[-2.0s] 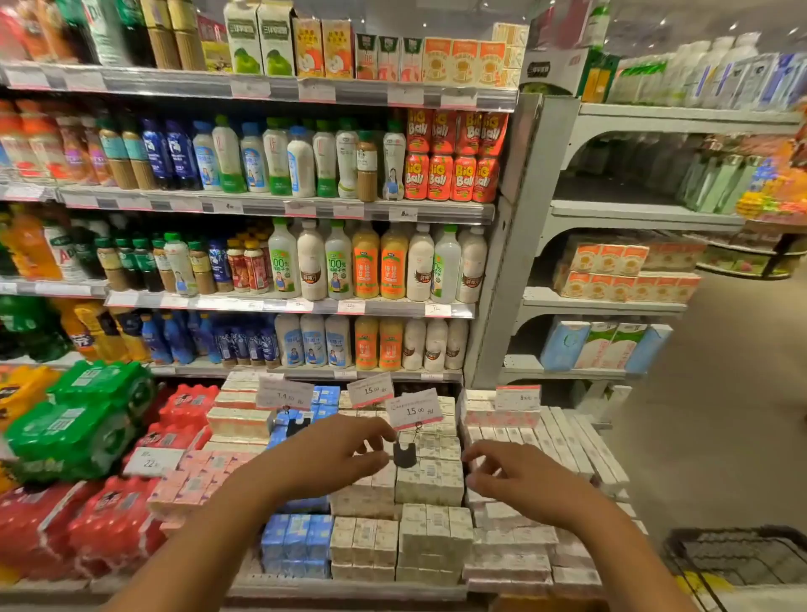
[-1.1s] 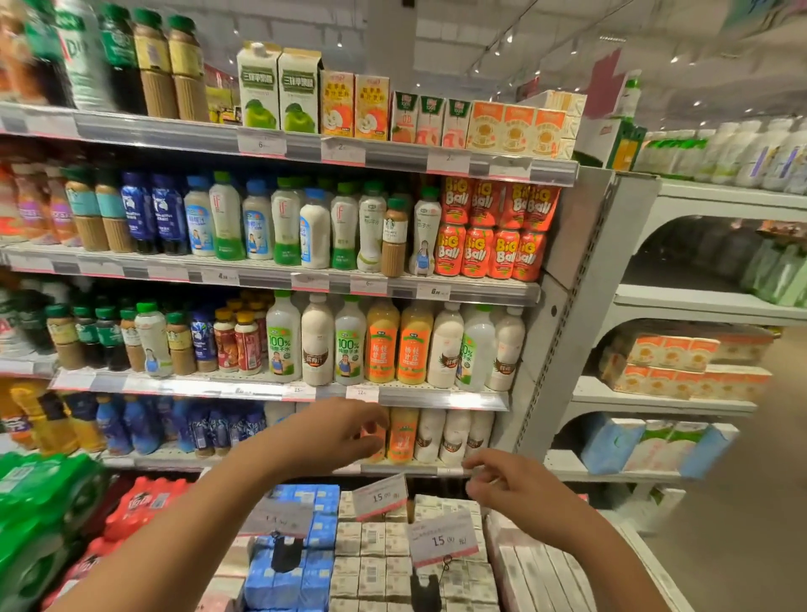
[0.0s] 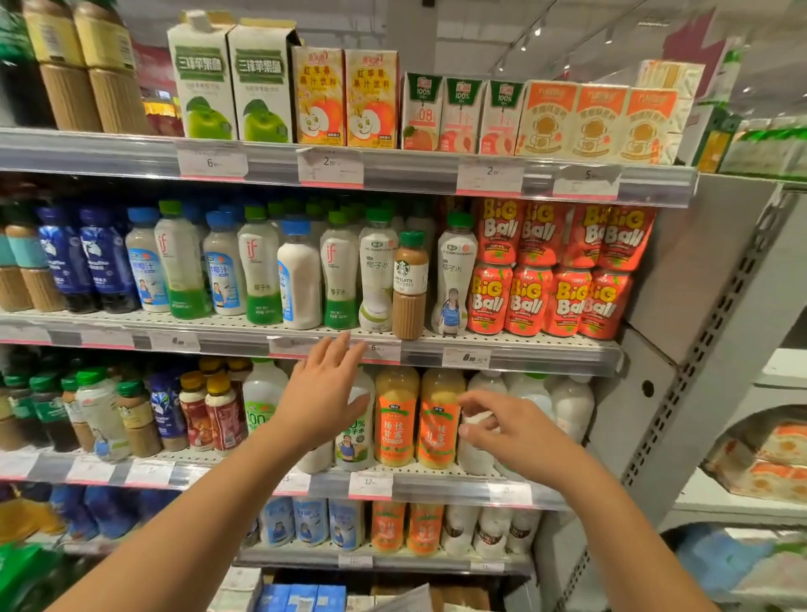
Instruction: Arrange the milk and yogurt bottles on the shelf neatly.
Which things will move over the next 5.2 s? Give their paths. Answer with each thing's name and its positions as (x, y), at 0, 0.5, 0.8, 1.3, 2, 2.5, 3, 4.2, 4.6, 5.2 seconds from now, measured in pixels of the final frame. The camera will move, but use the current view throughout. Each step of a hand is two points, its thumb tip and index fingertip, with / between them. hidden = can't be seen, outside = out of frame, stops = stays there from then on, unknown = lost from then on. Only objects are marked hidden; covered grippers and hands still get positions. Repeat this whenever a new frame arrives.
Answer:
Starbucks latte bottle with white label: (410, 285) (410, 285) (410, 285) (411, 287) (410, 299) (392, 336) (363, 379) (198, 410) (180, 404) (124, 422)
white coconut water bottle with green cap: (102, 415) (102, 415) (102, 415) (102, 415) (102, 415) (102, 415) (102, 415) (103, 415) (111, 418) (66, 433)
left hand: (371, 393)/(364, 338) (356, 395)/(347, 339) (350, 400)/(347, 341) (353, 395)/(349, 336) (361, 398)/(353, 334) (348, 451)/(342, 442) (267, 475)/(274, 458) (80, 391)/(88, 365) (93, 397)/(99, 366) (37, 415)/(33, 392)
right hand: (461, 426)/(449, 403) (416, 306)/(421, 267) (396, 252)/(414, 214) (397, 250)/(410, 227) (401, 274)/(414, 254) (393, 312)/(406, 299) (353, 351)/(367, 339) (177, 392)/(186, 378) (158, 387)/(169, 374) (98, 406)/(112, 390)

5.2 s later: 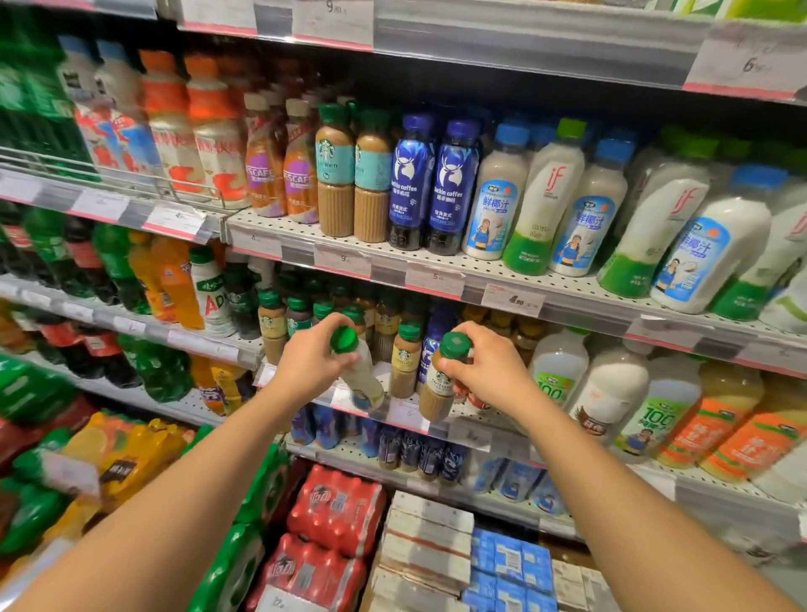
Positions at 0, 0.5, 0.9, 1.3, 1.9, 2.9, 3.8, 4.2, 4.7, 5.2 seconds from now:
Starbucks latte bottle with white label: (443, 377) (383, 375) (375, 358) stops
white coconut water bottle with green cap: (358, 370) (313, 388) (295, 399) (303, 401) (351, 407) (489, 402) (507, 402) (521, 401) (635, 415) outside
left hand: (360, 354)/(352, 329) (321, 364)/(312, 336) (301, 374)/(293, 347) (311, 374)/(305, 345) (363, 381)/(355, 352) (345, 323)/(355, 301) (356, 329)/(357, 309) (378, 333)/(387, 305) (585, 373)/(581, 350) (748, 390)/(762, 345)
right hand: (437, 361)/(448, 346) (368, 362)/(385, 344) (361, 339)/(380, 324) (371, 334)/(386, 323) (381, 415)/(387, 392) (473, 409)/(495, 372) (487, 409)/(512, 374) (503, 404)/(526, 370) (628, 414)/(642, 392) outside

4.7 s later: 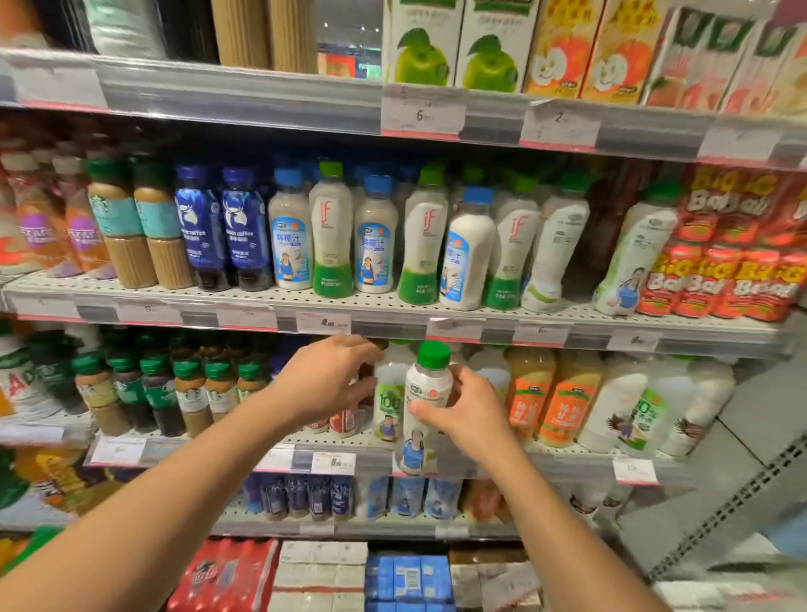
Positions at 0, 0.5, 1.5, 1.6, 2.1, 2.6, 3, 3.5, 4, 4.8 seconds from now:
white coconut water bottle with green cap: (425, 408) (543, 380) (623, 260) (611, 257) (595, 253) (594, 250) (594, 251) (591, 252) (591, 252) (605, 249)
left hand: (377, 379)/(380, 359) (505, 366)/(513, 327) (532, 362)/(518, 323) (532, 361)/(518, 323) (528, 364)/(520, 319) (530, 365)/(521, 321) (555, 261)/(561, 245) (585, 183)/(586, 156) (581, 177)/(576, 172) (581, 224)/(586, 187)
right hand: (409, 408)/(430, 385) (534, 374)/(556, 362) (622, 252)/(647, 234) (609, 247)/(636, 229) (589, 233)/(636, 205) (589, 232)/(633, 210) (595, 238)/(636, 211) (620, 238)/(636, 207) (604, 235)/(632, 210) (609, 229)/(625, 204)

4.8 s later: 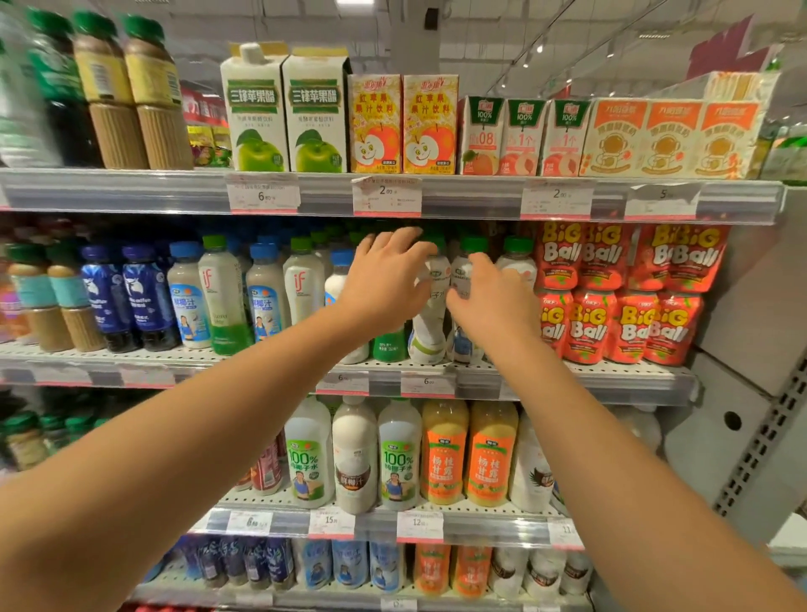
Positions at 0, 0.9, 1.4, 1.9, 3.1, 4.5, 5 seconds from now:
green and white 'if' bottle: (224, 294) (224, 294) (220, 296) (226, 295) (196, 300) (54, 330) (112, 331)
coconut milk bottle with blue cap: (343, 297) (343, 297) (339, 307) (345, 308) (325, 316) (224, 305) (224, 301)
left hand: (427, 279)/(433, 245) (194, 317)/(202, 311) (200, 282)/(204, 250) (215, 269)/(214, 221) (184, 258)/(175, 237) (39, 278)/(31, 256) (103, 277)/(94, 257)
right hand: (452, 283)/(473, 259) (300, 315)/(307, 309) (327, 269)/(333, 256) (326, 288)/(338, 247) (315, 286)/(317, 265) (211, 263)/(209, 243) (167, 298)/(172, 285)

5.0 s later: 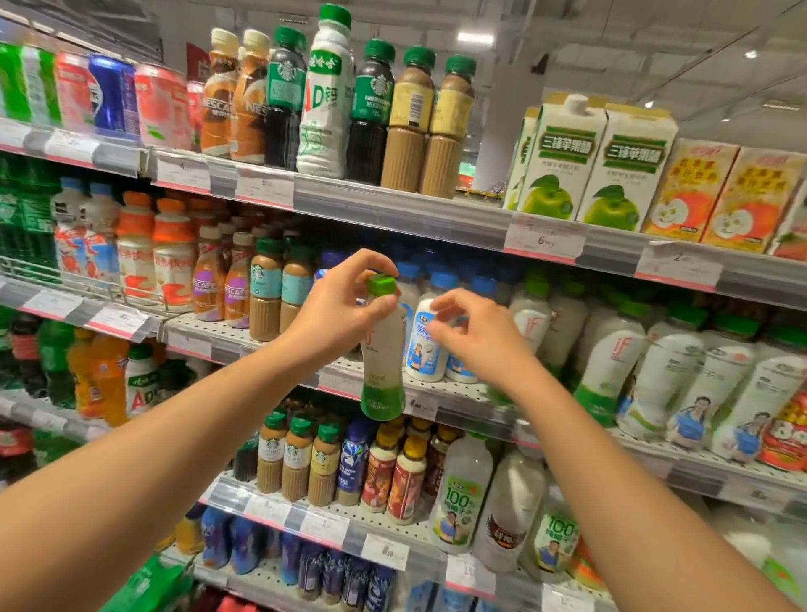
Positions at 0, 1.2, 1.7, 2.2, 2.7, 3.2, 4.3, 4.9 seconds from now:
green and white 'if' bottle: (383, 348) (563, 360) (562, 357) (561, 350) (554, 363) stops
coconut milk bottle with blue cap: (406, 297) (406, 297) (406, 297) (406, 297) (406, 297) (397, 312) (395, 316) (395, 318)
left hand: (397, 297)/(397, 277) (481, 416)/(479, 398) (474, 423)/(474, 403) (470, 423)/(471, 409) (426, 313)/(437, 310) (406, 282)/(413, 252) (406, 277)/(422, 261) (408, 283)/(420, 259)
right hand: (431, 324)/(430, 310) (548, 357)/(587, 347) (542, 377)/(595, 375) (546, 385)/(574, 393) (497, 299)/(499, 302) (475, 291)/(477, 274) (478, 292)/(480, 290) (475, 293)/(479, 283)

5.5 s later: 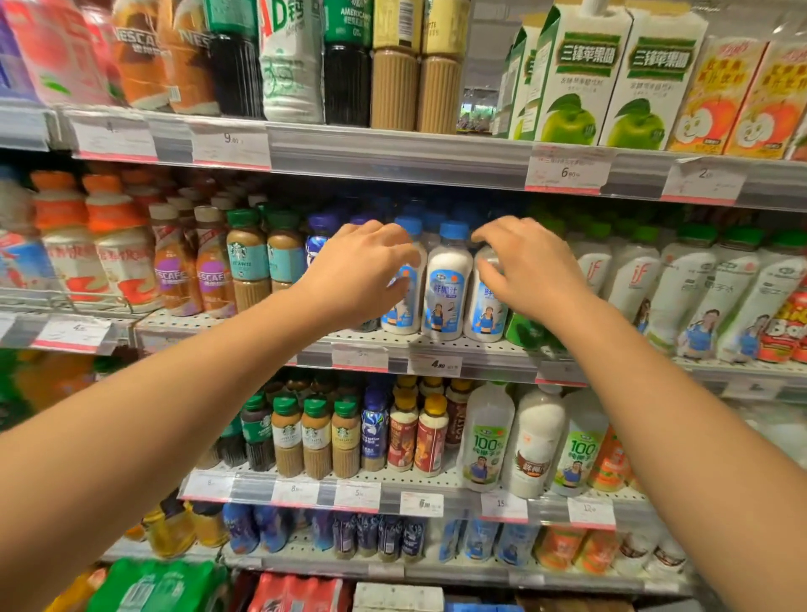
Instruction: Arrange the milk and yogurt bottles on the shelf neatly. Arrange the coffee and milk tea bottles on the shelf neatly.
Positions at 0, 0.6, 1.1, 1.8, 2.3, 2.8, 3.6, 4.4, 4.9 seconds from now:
black Starbucks coffee bottle with green label: (257, 433) (257, 433) (257, 433) (257, 433) (252, 431) (261, 433) (268, 434) (303, 304) (355, 181)
left hand: (401, 279)/(409, 262) (361, 406)/(359, 404) (283, 565)/(281, 543) (188, 480)/(200, 467) (226, 508)/(234, 464) (219, 523)/(232, 475) (206, 455)/(231, 437) (222, 221)/(251, 214) (274, 79)/(297, 59)
right hand: (484, 258)/(477, 236) (430, 398)/(425, 386) (370, 529)/(366, 509) (242, 482)/(253, 468) (223, 418)/(238, 379) (239, 404)/(248, 386) (240, 407)/(254, 379) (269, 247)/(283, 236) (331, 82)/(344, 74)

